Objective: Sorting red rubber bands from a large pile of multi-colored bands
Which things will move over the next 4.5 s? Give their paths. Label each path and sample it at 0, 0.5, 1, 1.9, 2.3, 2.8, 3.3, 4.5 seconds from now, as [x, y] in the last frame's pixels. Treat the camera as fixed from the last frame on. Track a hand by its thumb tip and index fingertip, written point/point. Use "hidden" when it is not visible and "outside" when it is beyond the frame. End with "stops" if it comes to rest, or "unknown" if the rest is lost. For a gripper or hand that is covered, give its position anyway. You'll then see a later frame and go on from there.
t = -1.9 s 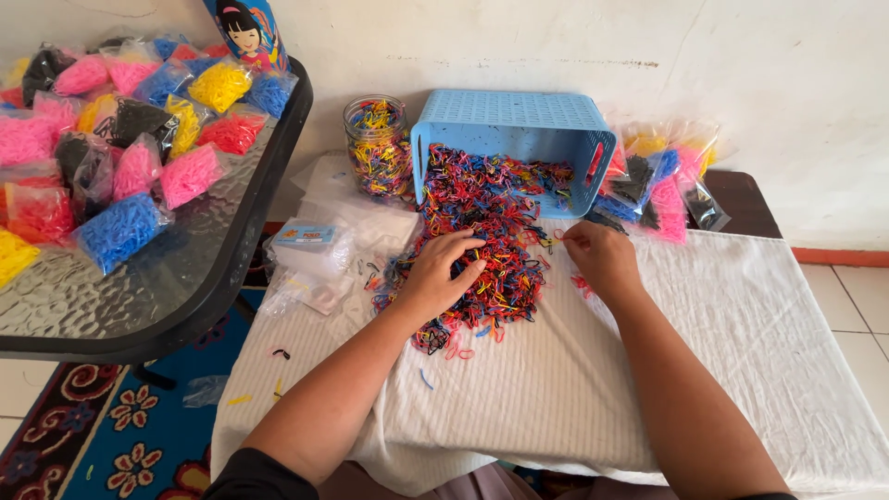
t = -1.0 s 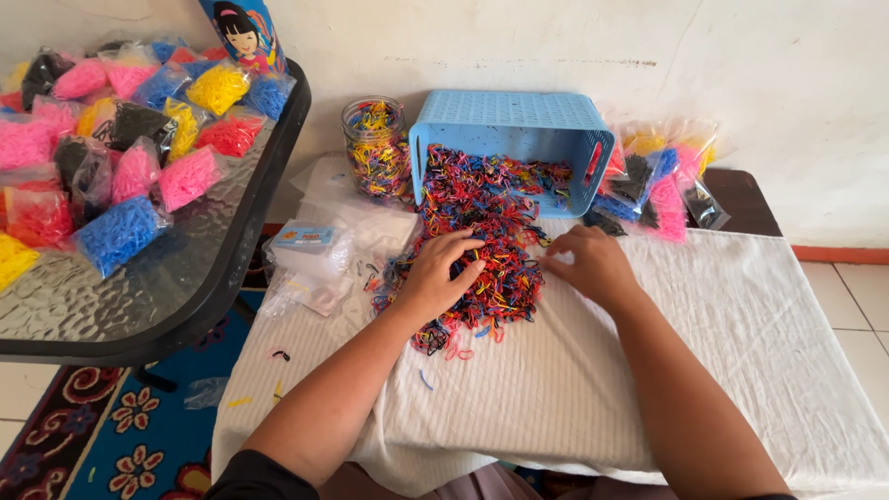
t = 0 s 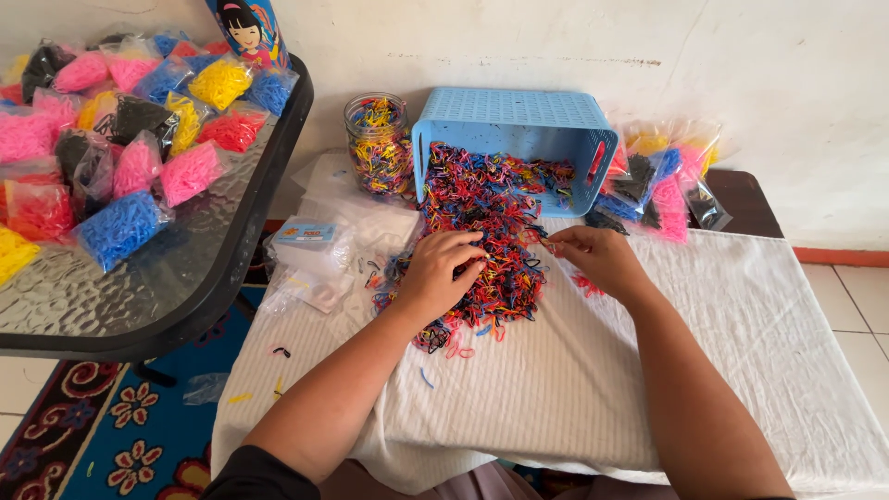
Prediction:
red rubber band: hidden hidden hidden [533, 239] [558, 242] hidden hidden hidden
left hand: [479, 263]/[483, 257] [480, 262]/[482, 257] [481, 263]/[483, 258] [481, 263]/[483, 258] [480, 264]/[483, 258] [480, 263]/[483, 257] [474, 252]/[483, 239] [480, 270]/[480, 267]
right hand: [563, 249]/[555, 241] [552, 253]/[558, 249] [533, 252]/[539, 250] [534, 244]/[536, 238] [563, 242]/[562, 239] [599, 254]/[602, 249] [516, 299]/[511, 269] [513, 275]/[513, 265]

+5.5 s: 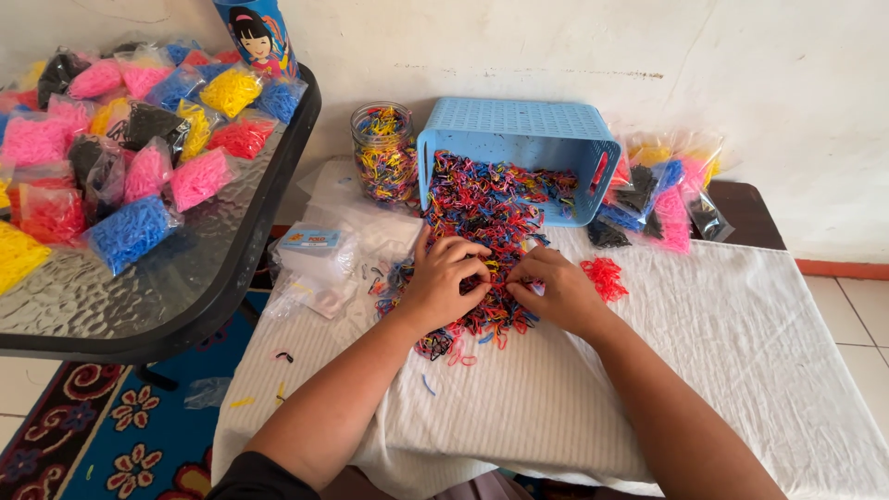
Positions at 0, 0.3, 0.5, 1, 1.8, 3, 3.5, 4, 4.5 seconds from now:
left hand: [487, 285]/[483, 283] [489, 281]/[485, 280] [490, 279]/[485, 278] [486, 278]/[491, 267] [488, 272]/[488, 272] [486, 271]/[483, 270] [488, 269]/[485, 268] [484, 262]/[483, 263] [477, 260]/[483, 253]

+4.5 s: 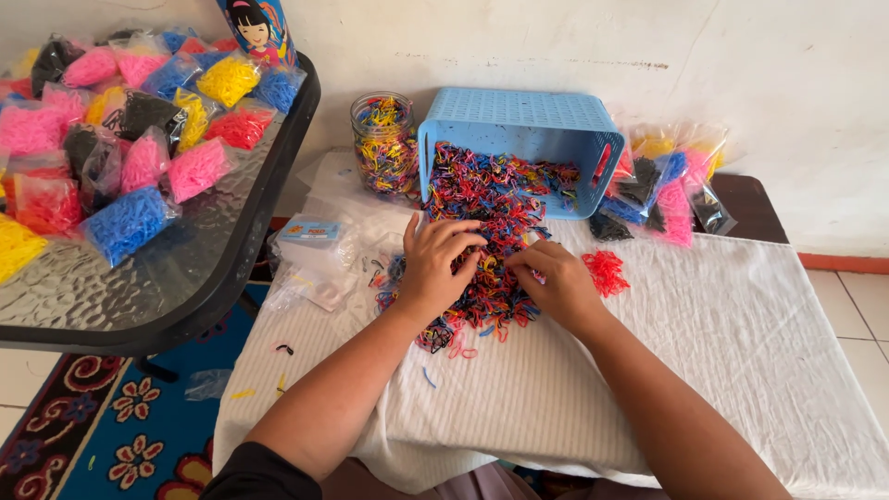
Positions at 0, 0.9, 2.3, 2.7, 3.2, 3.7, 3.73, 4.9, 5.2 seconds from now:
red rubber band: [506, 264] [505, 266] [602, 250] hidden hidden hidden hidden hidden hidden
left hand: [478, 253]/[484, 246] [500, 278]/[497, 262] [493, 273]/[493, 270] [495, 275]/[494, 269] [495, 275]/[494, 270] [493, 273]/[492, 269] [493, 273]/[492, 269] [470, 264]/[477, 253] [467, 256]/[475, 244]
right hand: [514, 268]/[509, 264] [506, 269]/[504, 268] [613, 255]/[604, 244] [598, 241]/[586, 233] [596, 245]/[578, 249] [581, 250]/[565, 247] [582, 251]/[566, 250] [515, 294]/[512, 256] [508, 279]/[507, 262]

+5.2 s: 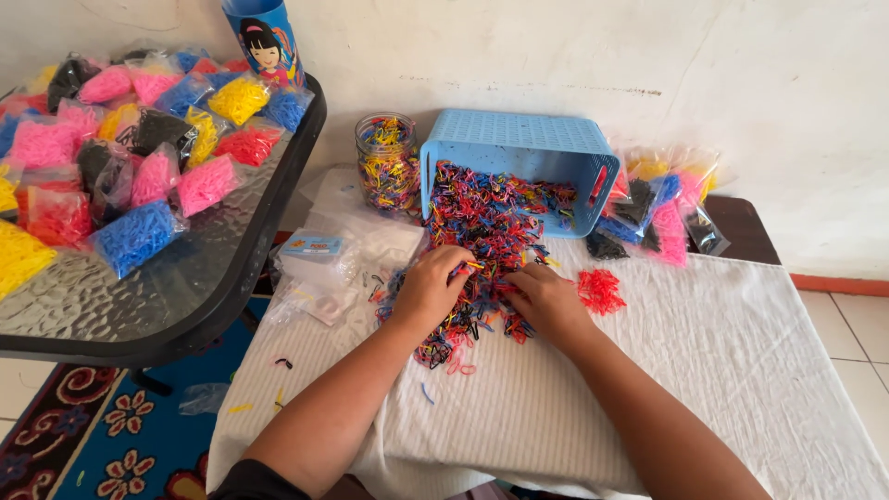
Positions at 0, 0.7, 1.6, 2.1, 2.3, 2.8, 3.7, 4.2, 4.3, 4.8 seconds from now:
red rubber band: hidden hidden [500, 291] [506, 287] [547, 266] hidden hidden hidden hidden hidden
left hand: [468, 272]/[475, 261] [481, 276]/[484, 272] [500, 299]/[492, 288] [500, 295]/[493, 285] [498, 293]/[494, 282] [497, 292]/[495, 284] [493, 288]/[492, 275] [490, 285]/[493, 274] [491, 286]/[494, 275] [501, 311]/[493, 265]
right hand: [507, 296]/[506, 280] [516, 285]/[512, 275] [501, 295]/[496, 289] [510, 286]/[503, 280] [549, 269]/[547, 263] [591, 267]/[590, 259] [599, 276]/[596, 272] [577, 268]/[571, 261] [562, 275]/[557, 264] [510, 316]/[508, 289]

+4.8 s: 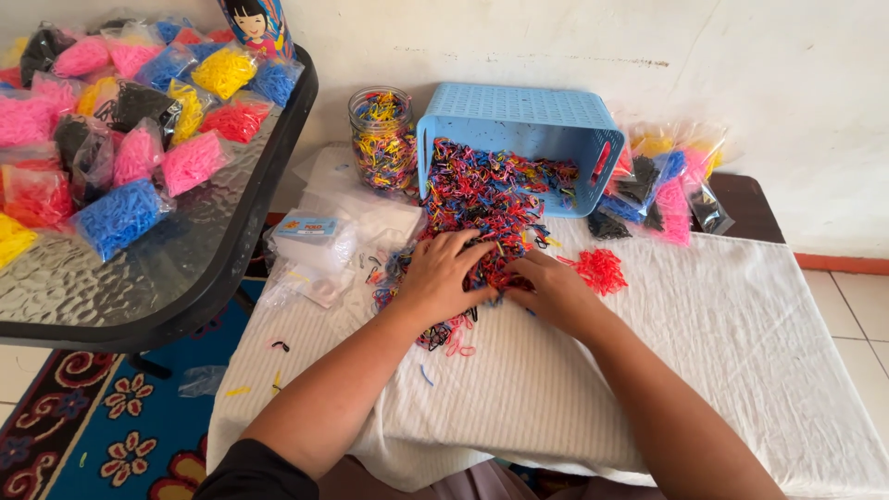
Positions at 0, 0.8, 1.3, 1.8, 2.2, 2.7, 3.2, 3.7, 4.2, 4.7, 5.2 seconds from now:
red rubber band: hidden hidden [497, 257] [494, 262] [495, 267] [530, 247] hidden hidden hidden hidden hidden
red rubber band: hidden hidden hidden hidden hidden hidden hidden hidden [504, 278] [502, 272] [521, 261]
left hand: [499, 292]/[491, 246] [485, 255]/[484, 248] [488, 258]/[488, 253] [491, 264]/[490, 256] [492, 269]/[492, 261] [479, 256]/[491, 249] [479, 259]/[484, 257] [495, 307]/[499, 300] [493, 270]/[493, 270] [492, 268]/[493, 266] [475, 259]/[487, 258]
right hand: [509, 297]/[506, 270] [495, 278]/[500, 254] [508, 259]/[505, 250] [504, 269]/[496, 253] [504, 268]/[499, 260] [536, 251]/[534, 243] [577, 254]/[575, 243] [523, 299]/[526, 291] [513, 288]/[504, 276] [503, 282]/[502, 267] [517, 266]/[517, 260]

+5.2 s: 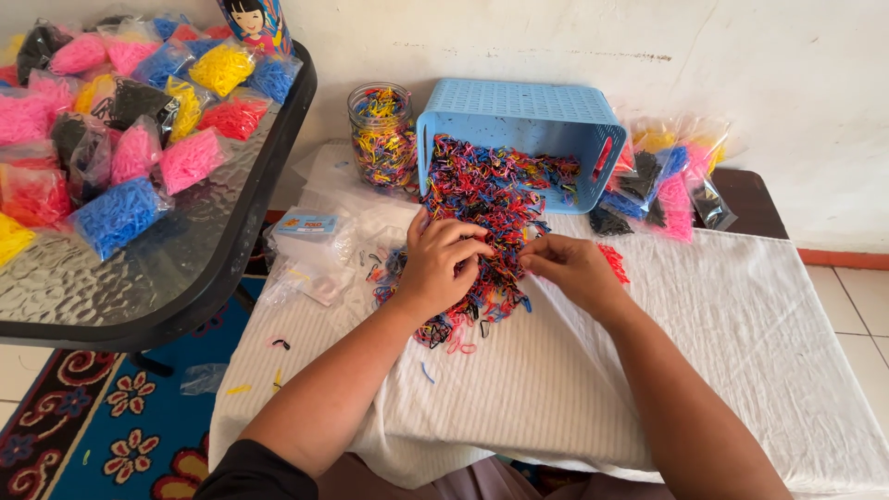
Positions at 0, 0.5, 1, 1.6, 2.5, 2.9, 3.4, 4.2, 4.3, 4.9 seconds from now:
red rubber band: [522, 258] [574, 251] hidden hidden hidden hidden hidden hidden hidden hidden
red rubber band: hidden hidden hidden hidden hidden [501, 259] [509, 254] [584, 253] hidden hidden
left hand: [476, 256]/[487, 255] [489, 284]/[494, 246] [485, 256]/[493, 241] [492, 272]/[502, 247] [492, 278]/[502, 239] [497, 276]/[502, 236] [498, 276]/[502, 237] [485, 250]/[493, 240] [484, 249]/[492, 240] [489, 257]/[502, 230]
right hand: [518, 263]/[518, 257] [571, 249]/[581, 249] [521, 259]/[520, 258] [502, 267]/[498, 254] [502, 267]/[495, 251] [507, 265]/[503, 258] [509, 261]/[510, 254] [586, 249]/[585, 239] [567, 246]/[566, 236] [502, 263]/[499, 250]

